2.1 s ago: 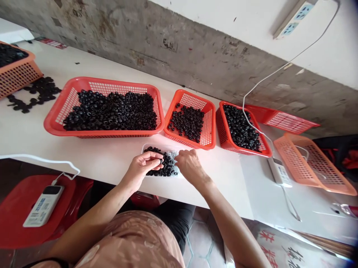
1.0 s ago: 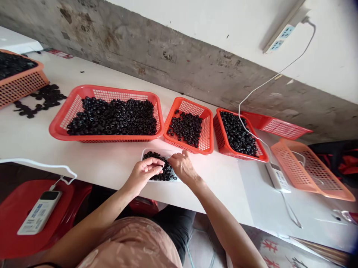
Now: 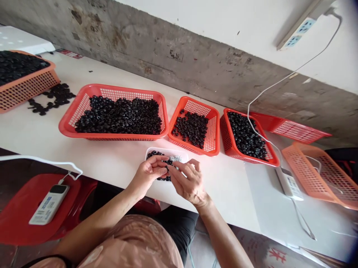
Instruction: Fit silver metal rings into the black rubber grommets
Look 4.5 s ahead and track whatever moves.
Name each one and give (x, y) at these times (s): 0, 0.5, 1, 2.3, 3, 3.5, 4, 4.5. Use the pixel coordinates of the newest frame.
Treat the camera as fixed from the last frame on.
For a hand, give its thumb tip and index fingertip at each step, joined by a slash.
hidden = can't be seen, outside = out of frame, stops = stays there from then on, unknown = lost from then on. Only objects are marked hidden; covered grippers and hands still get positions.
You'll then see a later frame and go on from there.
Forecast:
black rubber grommet: hidden hidden (172, 165) (174, 179) (171, 176) (170, 175) stops
left hand: (169, 168)/(168, 159) (166, 166)/(166, 165) (167, 166)/(167, 165) (174, 180)/(173, 183) (172, 177)/(171, 177) (172, 177)/(172, 167) (170, 171)/(170, 166) (171, 173)/(173, 176)
right hand: (171, 173)/(166, 167) (175, 167)/(173, 168) (174, 167)/(172, 166) (173, 183)/(169, 177) (175, 175)/(169, 172) (175, 173)/(168, 172) (168, 174)/(166, 166) (165, 174)/(164, 164)

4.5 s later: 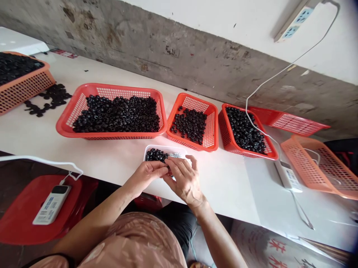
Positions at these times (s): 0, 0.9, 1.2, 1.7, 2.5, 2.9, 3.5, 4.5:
left hand: (170, 170)/(172, 172) (167, 166)/(169, 165) (158, 158)/(159, 155) (151, 155)/(151, 153) (162, 163)/(164, 157) (169, 163)/(171, 158) (163, 162)/(167, 158) (172, 162)/(175, 163)
right hand: (164, 170)/(162, 161) (171, 168)/(169, 159) (201, 131)/(205, 122) (171, 161)/(168, 161) (169, 170)/(169, 169) (169, 163)/(165, 165) (177, 158)/(174, 160) (176, 163)/(173, 164)

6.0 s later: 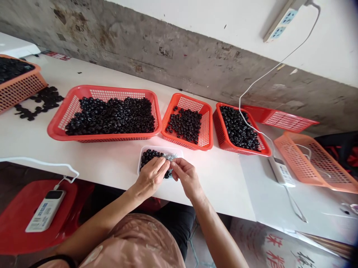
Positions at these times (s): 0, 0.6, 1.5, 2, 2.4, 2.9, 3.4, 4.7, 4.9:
small silver metal ring: (170, 162) (173, 166) (172, 163) (173, 167) (171, 166) (171, 166) (167, 167) (154, 160) (156, 163)
left hand: (166, 166)/(170, 164) (171, 168)/(176, 163) (172, 162)/(171, 165) (174, 166)/(171, 171) (172, 164)/(170, 170) (167, 171)/(169, 156) (167, 171)/(167, 153) (154, 160)/(153, 161) (156, 161)/(156, 161)
right hand: (171, 162)/(171, 166) (176, 166)/(174, 169) (175, 166)/(171, 165) (179, 160)/(176, 156) (174, 170)/(168, 165) (176, 167)/(171, 164) (176, 171)/(165, 164) (163, 165)/(160, 166) (163, 165)/(160, 163)

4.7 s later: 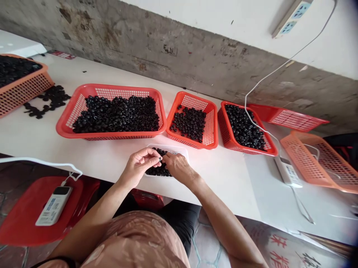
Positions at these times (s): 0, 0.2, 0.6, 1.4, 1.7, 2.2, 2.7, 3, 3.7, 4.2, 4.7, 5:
black rubber grommet: hidden (166, 163) (169, 162) (172, 164) (171, 165) (172, 166) (174, 171) (173, 171) (172, 171) (172, 172) (195, 150) hidden
left hand: (161, 158)/(159, 159) (162, 159)/(162, 159) (169, 161)/(171, 160) (171, 168)/(171, 156) (171, 167)/(171, 156) (173, 167)/(171, 159) (174, 170)/(175, 174) (173, 171)/(176, 172) (173, 171)/(174, 175) (174, 171)/(178, 174) (162, 158)/(166, 161) (155, 154)/(155, 153)
right hand: (168, 163)/(164, 164) (168, 164)/(165, 162) (171, 162)/(168, 158) (176, 162)/(171, 160) (175, 164)/(169, 162) (169, 172)/(168, 159) (175, 171)/(169, 167) (175, 171)/(168, 167) (170, 171)/(168, 164) (170, 175)/(166, 166) (188, 150)/(188, 142) (198, 126)/(198, 121)

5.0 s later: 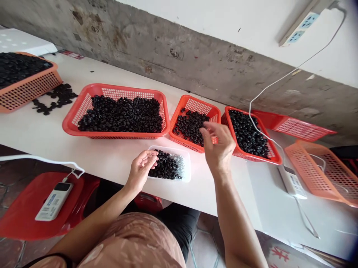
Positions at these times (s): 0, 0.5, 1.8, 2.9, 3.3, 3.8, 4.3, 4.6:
left hand: (157, 156)/(157, 155) (157, 156)/(156, 154) (157, 159)/(157, 155) (149, 169)/(156, 165) (151, 167)/(156, 164) (171, 166)/(174, 163) (171, 161)/(172, 163) (169, 154)/(169, 160)
right hand: (202, 130)/(202, 124) (163, 163)/(161, 162) (160, 163)/(159, 165) (173, 154)/(175, 158) (174, 153)/(173, 158) (175, 160)/(175, 169) (175, 161)/(171, 166) (181, 162)/(177, 159)

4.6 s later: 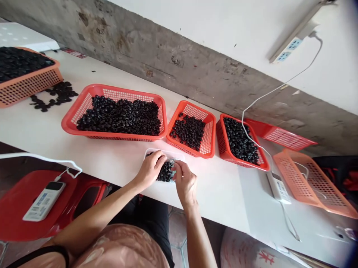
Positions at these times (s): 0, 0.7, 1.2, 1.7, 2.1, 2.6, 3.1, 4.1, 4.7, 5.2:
small silver metal ring: (174, 163) (173, 164) (164, 167) (153, 162) (150, 166) (149, 167) (150, 168) hidden hidden hidden
black rubber grommet: hidden hidden hidden hidden hidden hidden (162, 159) (161, 171) stops
left hand: (166, 157)/(166, 163) (168, 166)/(172, 160) (165, 168)/(164, 158) (153, 164)/(153, 160) (149, 165)/(149, 164) (148, 166)/(148, 167) (151, 166)/(152, 166) (162, 168)/(163, 172) (161, 170)/(162, 161) (160, 170)/(161, 162)
right hand: (177, 165)/(173, 162) (177, 168)/(173, 163) (170, 172)/(164, 166) (164, 168)/(159, 165) (165, 164)/(162, 165) (164, 160)/(163, 159) (163, 158)/(161, 157) (165, 169)/(158, 166) (167, 169)/(161, 167) (164, 170)/(159, 167)

